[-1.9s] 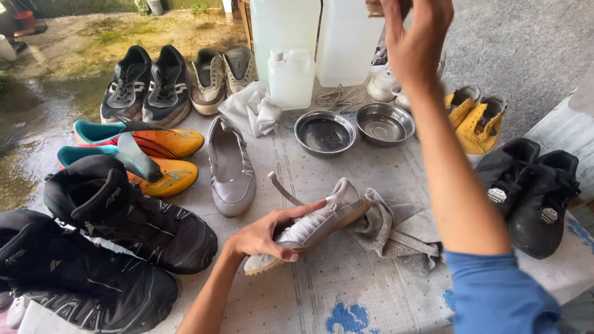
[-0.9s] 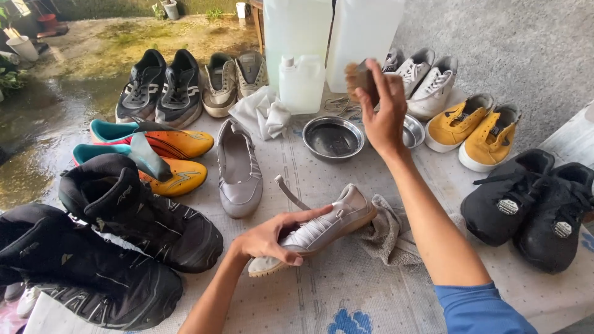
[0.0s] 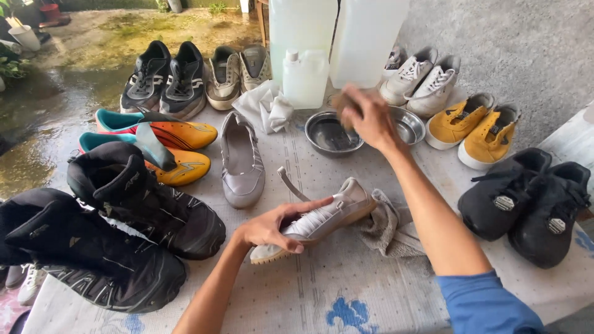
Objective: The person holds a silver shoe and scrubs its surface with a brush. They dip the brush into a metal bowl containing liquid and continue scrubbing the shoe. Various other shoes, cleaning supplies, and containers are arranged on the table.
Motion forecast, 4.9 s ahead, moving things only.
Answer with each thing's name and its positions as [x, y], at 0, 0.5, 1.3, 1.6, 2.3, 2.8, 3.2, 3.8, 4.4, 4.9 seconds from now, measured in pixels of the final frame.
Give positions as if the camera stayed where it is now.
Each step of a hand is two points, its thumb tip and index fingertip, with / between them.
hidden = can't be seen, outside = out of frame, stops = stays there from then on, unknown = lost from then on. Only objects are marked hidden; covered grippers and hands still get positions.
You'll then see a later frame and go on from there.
wooden scrub brush: [345, 108] [342, 117] [346, 119] [402, 57] [349, 94] [339, 123] [360, 104] [392, 128] [399, 118] [402, 118]
right hand: [355, 101]/[362, 80] [343, 121]/[337, 103] [346, 118]/[344, 96] [395, 68]/[420, 48] [346, 102]/[346, 80] [340, 128]/[336, 109] [359, 109]/[359, 84] [391, 129]/[396, 114] [397, 122]/[407, 105] [404, 123]/[414, 107]

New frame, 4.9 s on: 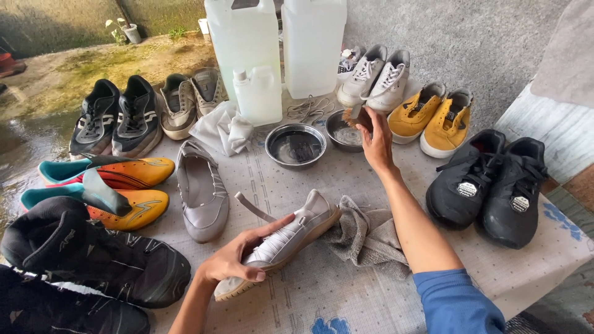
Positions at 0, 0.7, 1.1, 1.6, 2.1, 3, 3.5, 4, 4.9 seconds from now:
wooden scrub brush: [357, 118] [358, 118] [360, 117] [359, 117] [356, 116] [359, 107] [354, 113] [353, 113] [365, 97]
right hand: [360, 122]/[366, 106] [359, 123]/[366, 107] [357, 123]/[372, 99] [360, 123]/[367, 101] [359, 120]/[360, 100] [363, 111]/[361, 91] [358, 117]/[354, 95] [356, 117]/[354, 96] [363, 109]/[369, 92]

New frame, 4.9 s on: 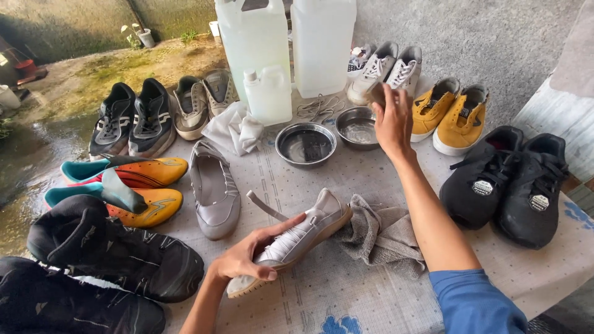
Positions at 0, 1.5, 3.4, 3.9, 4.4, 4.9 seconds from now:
wooden scrub brush: [377, 96] [393, 75] [498, 36] [360, 100] [420, 63] [392, 84]
right hand: [375, 108]/[380, 90] [385, 94]/[394, 76] [483, 40]/[531, 22] [363, 106]/[364, 80] [413, 82]/[445, 63] [389, 94]/[408, 69]

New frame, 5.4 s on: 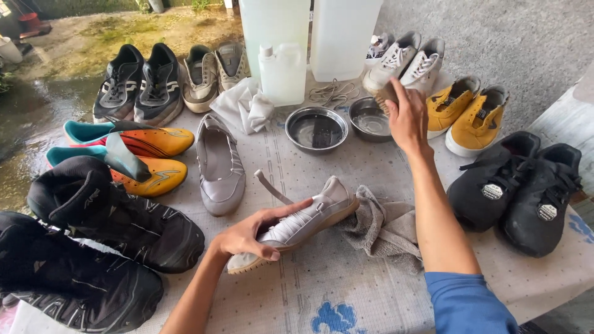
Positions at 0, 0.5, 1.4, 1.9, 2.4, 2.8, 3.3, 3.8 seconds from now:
wooden scrub brush: [387, 96] [530, 41] [418, 71] [431, 46] [412, 63] [410, 62] [430, 62] [420, 73]
right hand: [390, 100]/[392, 75] [511, 61]/[573, 62] [414, 72]/[435, 48] [431, 56]/[456, 28] [413, 64]/[427, 39] [412, 67]/[427, 42] [429, 74]/[450, 55] [439, 68]/[443, 51]

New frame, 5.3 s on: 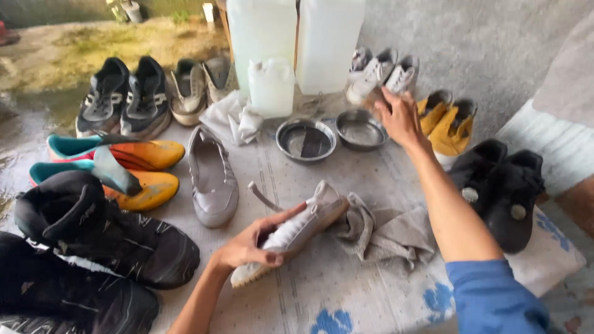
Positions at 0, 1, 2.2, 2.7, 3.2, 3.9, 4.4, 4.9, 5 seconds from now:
silver shoe with loose strap: [294, 232] [294, 230] [295, 229] [291, 227] [292, 227] [292, 226] [289, 226] [287, 221] [286, 221]
wooden scrub brush: [380, 100] [429, 36] [445, 32] [377, 118] [397, 91] [440, 36] [381, 107] [368, 150] [363, 153]
left hand: [282, 260]/[308, 205] [280, 254]/[306, 205] [279, 256]/[305, 201] [275, 254]/[300, 198] [278, 253]/[303, 205] [278, 252]/[304, 204] [274, 255]/[300, 200] [281, 247]/[295, 192] [280, 245]/[292, 191]
right hand: [376, 102]/[383, 85] [428, 48]/[452, 19] [427, 32]/[461, 7] [383, 110]/[387, 108] unknown

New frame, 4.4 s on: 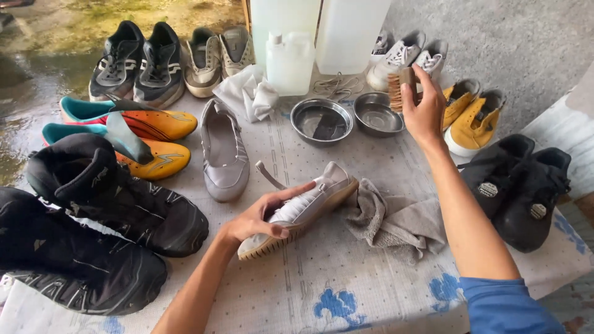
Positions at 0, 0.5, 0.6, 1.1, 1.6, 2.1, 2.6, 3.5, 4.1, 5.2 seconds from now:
wooden scrub brush: [402, 90] [384, 135] [379, 138] [368, 145] [336, 182] [324, 197] [320, 198] [329, 186] [334, 178] [319, 196]
left hand: [285, 237]/[312, 183] [291, 230]/[307, 175] [291, 228]/[304, 173] [291, 221]/[300, 169] [301, 223]/[306, 172] [305, 224]/[312, 177] stops
right hand: [406, 86]/[414, 66] [397, 123]/[384, 120] [386, 135]/[379, 124] [364, 163]/[378, 131] [329, 203]/[340, 165] [314, 219]/[327, 180] [316, 220]/[328, 181] [319, 204]/[337, 177] [320, 199]/[335, 172] [314, 219]/[322, 185]

